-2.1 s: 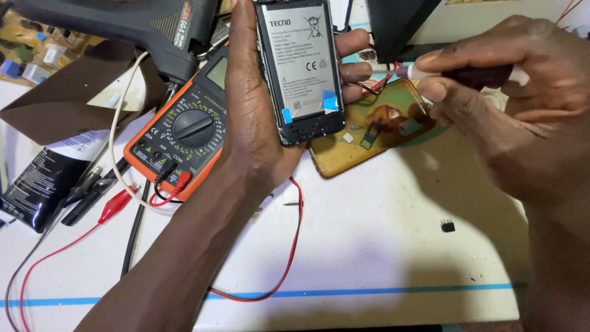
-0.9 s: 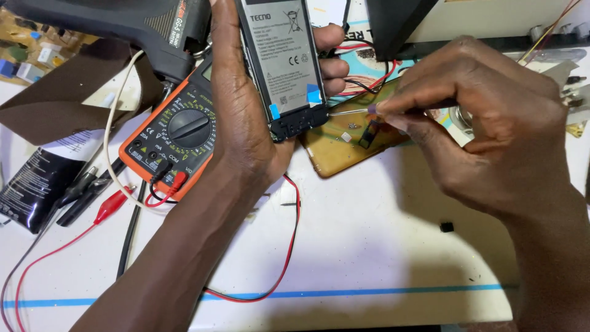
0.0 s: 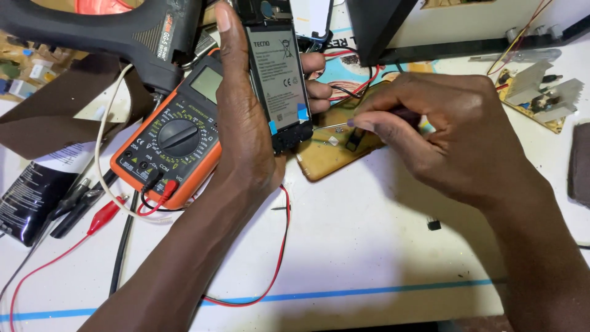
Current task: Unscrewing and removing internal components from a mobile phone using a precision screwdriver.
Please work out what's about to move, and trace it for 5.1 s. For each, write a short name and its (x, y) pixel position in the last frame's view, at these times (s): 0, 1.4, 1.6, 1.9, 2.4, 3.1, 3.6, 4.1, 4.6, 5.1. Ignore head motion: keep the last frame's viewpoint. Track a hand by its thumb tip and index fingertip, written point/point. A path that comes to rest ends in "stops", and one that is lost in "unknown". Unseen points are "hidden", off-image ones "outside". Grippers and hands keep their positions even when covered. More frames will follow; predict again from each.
opened Tecno smartphone: (275, 67) (266, 66) (264, 66) (265, 66) (268, 67) (274, 67) (287, 69) (298, 76) (316, 87) (293, 71)
purple and white precision screwdriver: (367, 122) (367, 113) (366, 110) (366, 111) (365, 115) (384, 103) (376, 114) (350, 153) (353, 152) (371, 113)
black plastic cover strip: (292, 136) (289, 134) (288, 134) (289, 133) (289, 134) (288, 137) (294, 143) (301, 151) (311, 157) (303, 143)
left hand: (218, 21)/(309, 49) (206, 21)/(302, 48) (202, 21)/(299, 44) (204, 19)/(299, 46) (207, 21)/(300, 46) (229, 15)/(299, 45) (250, 16)/(302, 32) (270, 21)/(308, 47) (306, 28)/(339, 75) (276, 24)/(318, 46)
right hand: (361, 114)/(359, 118) (366, 110)/(362, 109) (359, 114)/(355, 100) (366, 115)/(357, 106) (364, 104)/(362, 104) (376, 105)/(386, 94) (313, 161)/(322, 114) (303, 162)/(314, 136) (315, 171)/(331, 150) (360, 127)/(341, 109)

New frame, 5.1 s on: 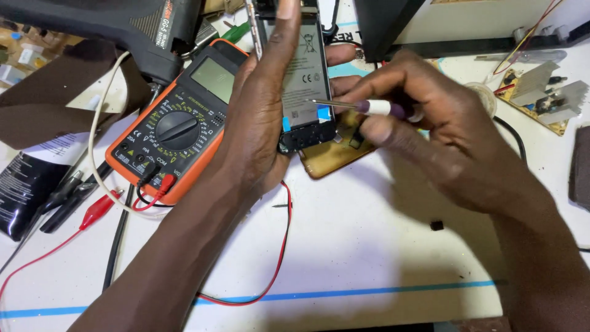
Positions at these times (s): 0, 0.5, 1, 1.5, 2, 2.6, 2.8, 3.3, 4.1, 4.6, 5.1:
opened Tecno smartphone: (301, 61) (278, 51) (273, 51) (271, 51) (278, 56) (286, 60) (283, 59) (276, 57) (277, 56) (273, 54) (278, 58)
purple and white precision screwdriver: (380, 107) (398, 97) (393, 104) (390, 105) (373, 114) (371, 117) (373, 109) (374, 107) (376, 109) (378, 109) (382, 111)
left hand: (287, 8)/(326, 36) (332, 54)/(332, 43) (327, 50)/(327, 41) (325, 48)/(323, 40) (322, 51)/(319, 45) (328, 51)/(316, 47) (326, 49)/(314, 46) (315, 47)/(314, 44) (319, 49)/(311, 43) (314, 46)/(316, 47) (318, 50)/(320, 51)
right hand: (370, 120)/(348, 102) (402, 73)/(409, 79) (398, 79)/(409, 91) (393, 79)/(407, 93) (381, 105)/(365, 113) (374, 111)/(361, 115) (350, 122)/(357, 77) (374, 105)/(373, 95) (375, 110)/(362, 98) (376, 106)/(367, 101) (380, 108)/(369, 111)

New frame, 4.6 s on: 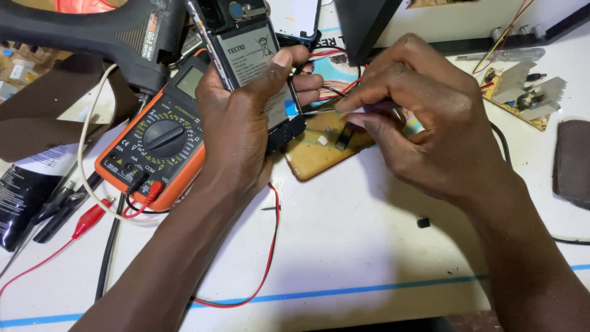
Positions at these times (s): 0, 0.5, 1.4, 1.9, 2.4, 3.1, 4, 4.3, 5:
opened Tecno smartphone: (252, 62) (257, 65) (256, 64) (256, 64) (256, 64) (250, 58) (258, 63) (265, 66) (273, 68)
purple and white precision screwdriver: (354, 111) (358, 112) (353, 108) (358, 105) (360, 107) (386, 90) (363, 119) (348, 145) (353, 141)
black plastic cover strip: (286, 132) (289, 134) (288, 133) (288, 134) (290, 134) (280, 132) (285, 135) (288, 139) (298, 129)
left hand: (289, 52)/(293, 53) (294, 56)/(298, 56) (294, 54)/(291, 50) (288, 52)/(297, 49) (288, 50)/(294, 50) (274, 36)/(283, 42) (261, 31)/(305, 52) (261, 33)/(313, 54) (268, 36)/(320, 62)
right hand: (352, 108)/(343, 103) (356, 110)/(344, 113) (357, 93)/(351, 90) (355, 108)/(344, 96) (365, 90)/(359, 93) (378, 93)/(360, 80) (327, 122)/(325, 105) (308, 138)/(298, 118) (332, 112)/(318, 110)

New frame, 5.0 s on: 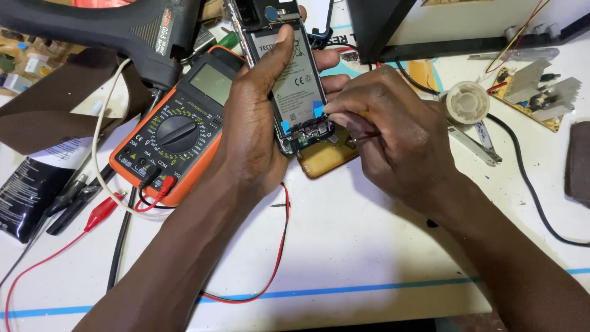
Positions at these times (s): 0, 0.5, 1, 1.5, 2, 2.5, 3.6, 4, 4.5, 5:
opened Tecno smartphone: (288, 63) (279, 61) (246, 43) (241, 43) (250, 47) (255, 50) (266, 56) (265, 57) (266, 57) (334, 114)
purple and white precision screwdriver: (367, 136) (391, 117) (377, 118) (371, 128) (381, 113) (373, 119) (391, 91) (359, 115) (387, 127) (461, 65)
black plastic cover strip: (311, 124) (333, 95) (327, 105) (325, 117) (328, 120) (322, 127) (322, 128) (322, 128) hidden hidden
small green circuit board: (300, 141) (296, 136) (273, 121) (271, 120) (276, 123) (280, 127) (303, 126) (296, 130) (328, 112) (397, 50)
left hand: (284, 30)/(334, 57) (284, 27)/(319, 46) (259, 12)/(278, 18) (257, 11)/(282, 21) (264, 12)/(295, 27) (267, 18)/(300, 32) (278, 24)/(306, 13) (280, 24)/(319, 24) (284, 31)/outside (334, 80)/(376, 94)
right hand: (346, 107)/(331, 105) (360, 92)/(358, 87) (362, 103)/(347, 99) (368, 119)/(345, 114) (360, 115)/(349, 93) (355, 123)/(353, 116) (382, 106)/(349, 64) (352, 112)/(338, 106) (329, 130)/(366, 114) (404, 66)/(425, 51)

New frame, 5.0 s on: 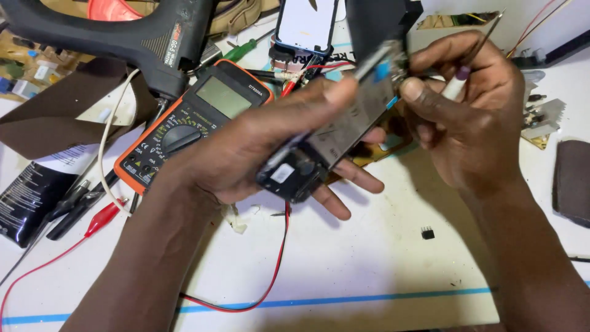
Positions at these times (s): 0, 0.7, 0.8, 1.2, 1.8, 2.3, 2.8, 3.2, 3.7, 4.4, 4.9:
opened Tecno smartphone: (339, 125) (340, 139) (340, 139) (342, 144) (339, 130) (336, 127) (339, 125) (347, 130) (348, 128) (341, 140) (334, 131)
purple and white precision screwdriver: (456, 84) (449, 108) (450, 109) (454, 113) (446, 114) (432, 130) (443, 67) (444, 110) (439, 108) (438, 104) (438, 95)
small green circuit board: (398, 70) (382, 79) (380, 78) (382, 84) (375, 66) (373, 65) (381, 66) (387, 79) (384, 83) (381, 83) (375, 68)
left hand: (343, 96)/(377, 108) (382, 139)/(392, 124) (383, 137)/(394, 118) (383, 148)/(394, 125) (379, 128)/(387, 113) (375, 119)/(381, 98) (370, 105)/(382, 98) (384, 121)/(403, 84) (387, 124)/(402, 71) (383, 127)/(399, 99) (365, 99)/(371, 41)
right hand: (403, 83)/(423, 70) (375, 98)/(430, 93) (372, 98)/(432, 90) (372, 100)/(427, 86) (383, 85)/(394, 74) (377, 95)/(379, 82) (435, 65)/(414, 34) (385, 95)/(415, 83) (380, 96)/(403, 84) (385, 96)/(409, 87) (404, 82)/(403, 78)

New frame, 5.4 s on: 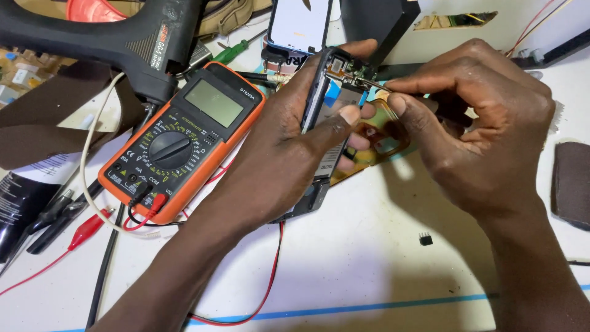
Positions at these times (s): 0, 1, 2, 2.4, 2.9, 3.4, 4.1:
opened Tecno smartphone: (326, 138) (325, 144) (336, 148) (334, 147) (332, 147) (321, 152) (269, 110)
purple and white precision screwdriver: (428, 104) (445, 86) (533, 43) (522, 53) (493, 51) (483, 75) (526, 59)
small green circuit board: (360, 74) (362, 78) (387, 103) (384, 102) (380, 101) (365, 97) (405, 62)
left hand: (362, 106)/(377, 48) (359, 110)/(374, 63) (380, 136)/(382, 127) (380, 132)/(374, 135) (376, 128)/(356, 139) (359, 105)/(364, 109) (260, 41)/(246, 44)
right hand: (392, 87)/(396, 85) (418, 80)/(438, 67) (480, 67)/(467, 48) (463, 68)/(476, 54) (451, 69)/(463, 54) (381, 109)/(466, 70) (423, 72)/(501, 58)

